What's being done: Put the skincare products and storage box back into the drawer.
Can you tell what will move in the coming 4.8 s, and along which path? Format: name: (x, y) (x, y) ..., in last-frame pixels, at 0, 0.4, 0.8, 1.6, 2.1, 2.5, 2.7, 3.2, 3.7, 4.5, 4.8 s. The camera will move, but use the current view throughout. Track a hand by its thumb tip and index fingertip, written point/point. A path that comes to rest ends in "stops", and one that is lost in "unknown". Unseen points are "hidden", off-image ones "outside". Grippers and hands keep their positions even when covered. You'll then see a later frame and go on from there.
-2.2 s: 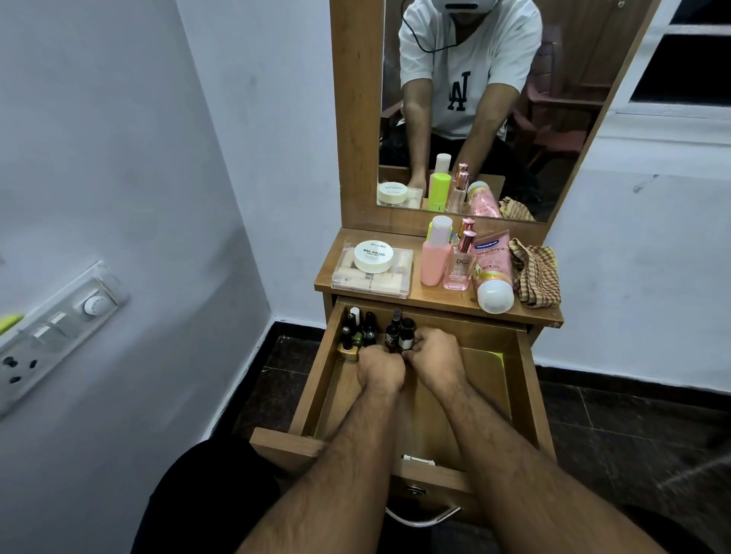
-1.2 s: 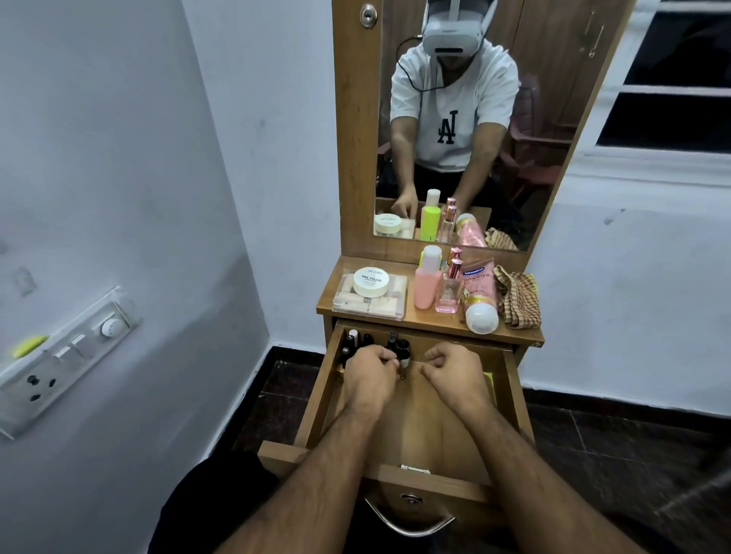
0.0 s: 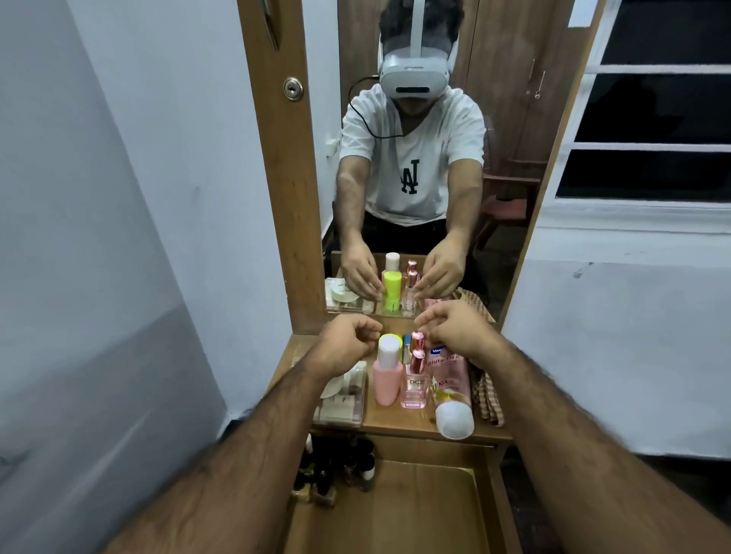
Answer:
clear storage box with white round jar on top: (346, 399) (346, 399) (346, 399) (346, 399) (346, 399) (346, 399) (346, 399) (346, 399) (346, 399) (315, 400) (307, 417)
left hand: (363, 352)/(377, 335) (362, 357)/(376, 336) (366, 376)/(371, 338) (387, 388)/(379, 369) (393, 391)/(387, 372) (393, 390)/(389, 370) (391, 392)/(389, 370) (392, 394)/(387, 366) (323, 367)/(319, 358) (286, 393)/(278, 402) (278, 409)/(273, 413)
right hand: (430, 336)/(420, 330) (432, 344)/(421, 335) (432, 380)/(423, 328) (412, 380)/(414, 355) (422, 385)/(423, 365) (422, 387)/(423, 366) (421, 388)/(422, 368) (423, 387)/(424, 357) (403, 361)/(408, 362) (347, 419)/(350, 411) (330, 434)/(340, 420)

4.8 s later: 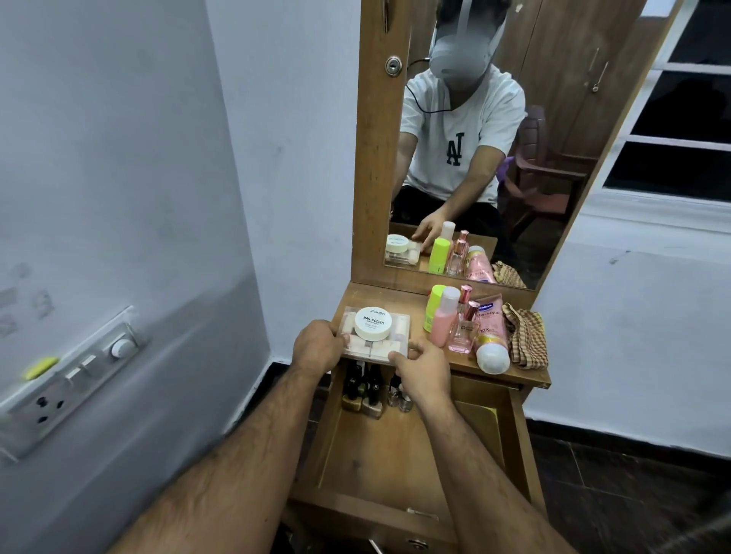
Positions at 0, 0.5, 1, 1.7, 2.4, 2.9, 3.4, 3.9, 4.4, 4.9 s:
clear storage box with white round jar on top: (373, 337) (392, 420) (411, 490) (401, 494) (381, 487) (384, 484) (386, 489) (407, 474) stops
left hand: (346, 333)/(339, 338) (358, 377)/(350, 374) (373, 445)/(361, 440) (362, 471)/(350, 444) (359, 453)/(348, 435) (355, 460)/(347, 437) (354, 444)/(354, 429) (399, 399)/(396, 385) (444, 331)/(429, 312) (448, 326)/(438, 313)
right hand: (388, 355)/(395, 347) (413, 406)/(426, 400) (430, 475)/(445, 461) (413, 488)/(426, 476) (416, 471)/(406, 468) (415, 471)/(405, 461) (417, 445)/(412, 448) (440, 408)/(437, 407) (481, 331)/(491, 321) (464, 331)/(472, 313)

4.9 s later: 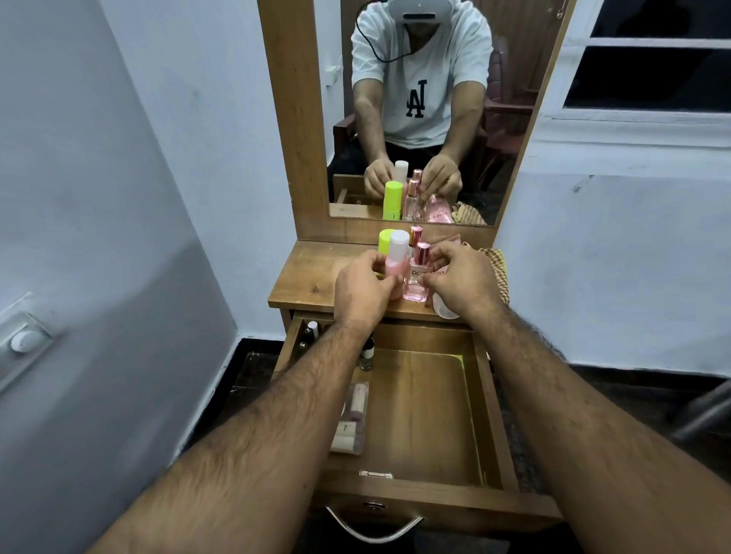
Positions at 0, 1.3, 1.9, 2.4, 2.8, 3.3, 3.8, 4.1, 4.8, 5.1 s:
pink bottle with white cap: (396, 267) (392, 385) (390, 373) (388, 369) (387, 369) (383, 396) stops
pink glass perfume bottle: (417, 278) (415, 392) (409, 384) stops
slim clear perfume bottle: (415, 239) (415, 239) (415, 239) (415, 239) (415, 239) (415, 239) (411, 256) (411, 256) (408, 264) (413, 304)
lime green bottle: (384, 243) (384, 243) (384, 243) (384, 243) (384, 243) (384, 243) (388, 256) (390, 256) (387, 271) (391, 303)
left hand: (399, 273)/(388, 261) (394, 380)/(384, 375) (383, 360)/(379, 372) (382, 382)/(384, 380) (386, 387)/(390, 381) (386, 321)/(385, 309) (394, 256)/(375, 235) (398, 260)/(380, 239) (396, 274)/(379, 256) (398, 309)/(385, 294)
right hand: (418, 277)/(425, 257) (421, 385)/(419, 383) (415, 373)/(415, 370) (416, 386)/(418, 383) (413, 379)/(414, 373) (422, 307)/(421, 311) (408, 247)/(426, 233) (401, 248)/(417, 238) (402, 254)/(415, 248) (406, 290)/(418, 282)

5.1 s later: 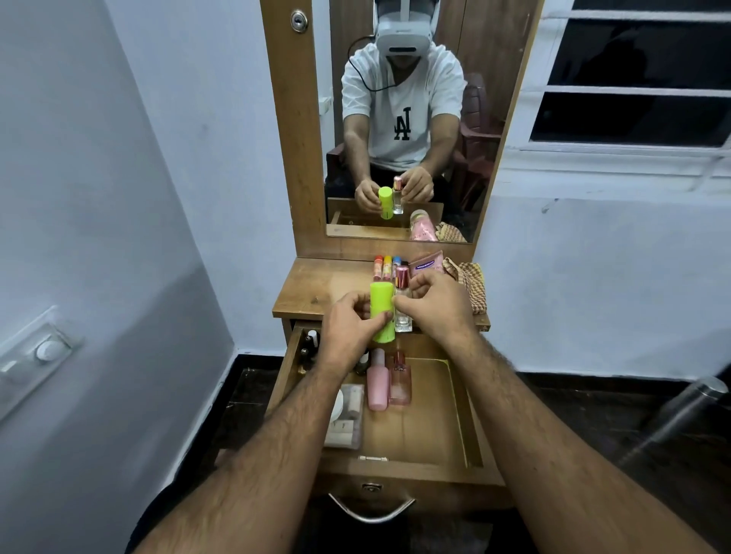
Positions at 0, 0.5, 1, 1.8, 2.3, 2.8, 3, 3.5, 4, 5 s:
slim clear perfume bottle: (402, 306) (410, 386) (425, 364) (417, 380) stops
lime green bottle: (383, 312) (383, 382) (384, 367) (377, 372) (377, 372) (376, 373) (383, 376) (405, 380) (423, 354) (430, 371)
left hand: (389, 315)/(378, 302) (393, 384)/(382, 371) (390, 374)/(379, 356) (386, 364)/(373, 355) (386, 365)/(373, 355) (384, 370)/(371, 356) (391, 375)/(378, 364) (387, 377)/(391, 371) (386, 380)/(388, 372) (376, 346)/(375, 335)
right hand: (396, 298)/(406, 291) (403, 377)/(415, 379) (419, 360)/(428, 356) (404, 366)/(417, 373) (409, 369)/(419, 377) (417, 355)/(417, 359) (398, 369)/(395, 370) (402, 383)/(408, 379) (432, 358)/(436, 357) (412, 342)/(409, 347)

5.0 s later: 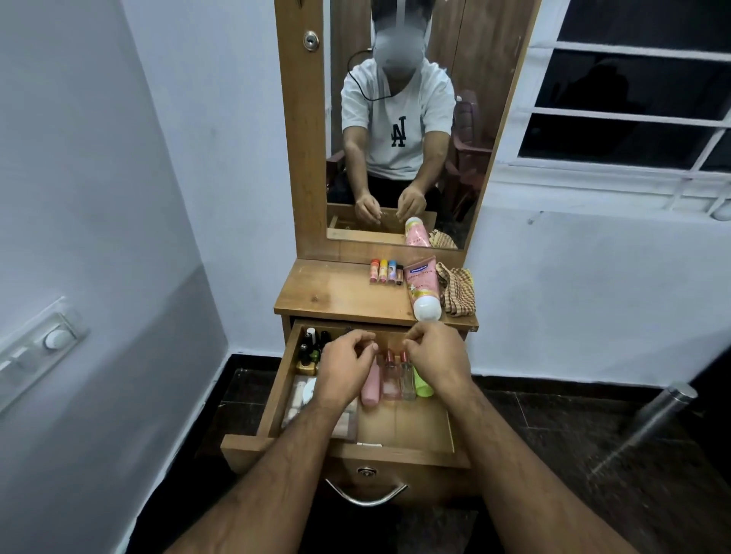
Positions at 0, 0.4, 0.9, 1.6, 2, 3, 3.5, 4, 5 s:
red-capped lip balm: (375, 271) (375, 271) (374, 269) (360, 275) (358, 270) (388, 407) (397, 423) (395, 423) (393, 415)
yellow-capped lip balm: (384, 271) (384, 271) (383, 270) (368, 274) (367, 273) (401, 388) (393, 409) (397, 412) (395, 404)
left hand: (373, 343)/(372, 333) (359, 275)/(354, 269) (379, 262)/(371, 267) (365, 272)/(354, 277) (364, 273)/(360, 278) (386, 410)/(385, 415) (381, 424)/(391, 434) (376, 415)/(368, 417) (377, 409)/(376, 406)
right hand: (407, 340)/(403, 344) (401, 265)/(392, 265) (394, 260)/(391, 265) (373, 272)/(377, 269) (367, 279)/(370, 277) (405, 398)/(403, 396) (404, 403)/(400, 396) (416, 399)/(424, 395) (411, 402)/(421, 390)

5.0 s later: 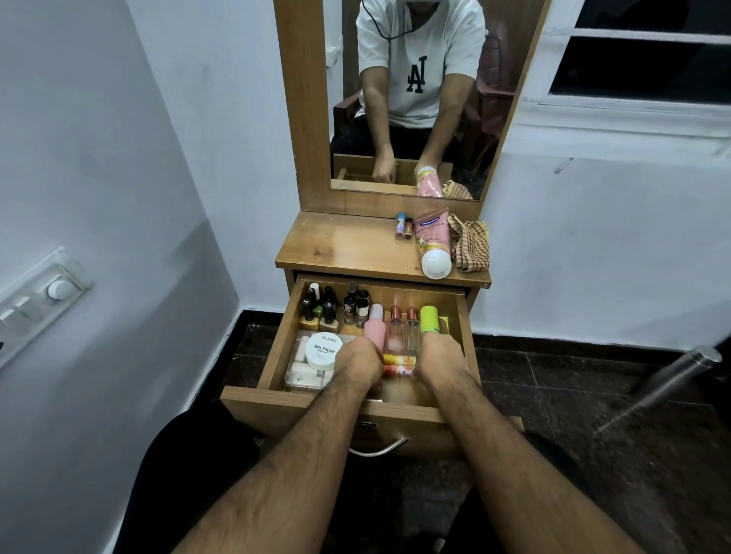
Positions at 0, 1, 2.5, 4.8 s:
blue-capped lip balm: (400, 224) (400, 224) (373, 219) (412, 382)
small dark lipstick tube: (408, 227) (408, 227) (395, 237) (445, 344)
left hand: (381, 364)/(380, 361) (376, 322)/(384, 323) (381, 219)/(370, 225) (399, 366)/(398, 364)
right hand: (416, 358)/(427, 346) (421, 331)/(418, 334) (391, 233)/(399, 226) (440, 346)/(450, 343)

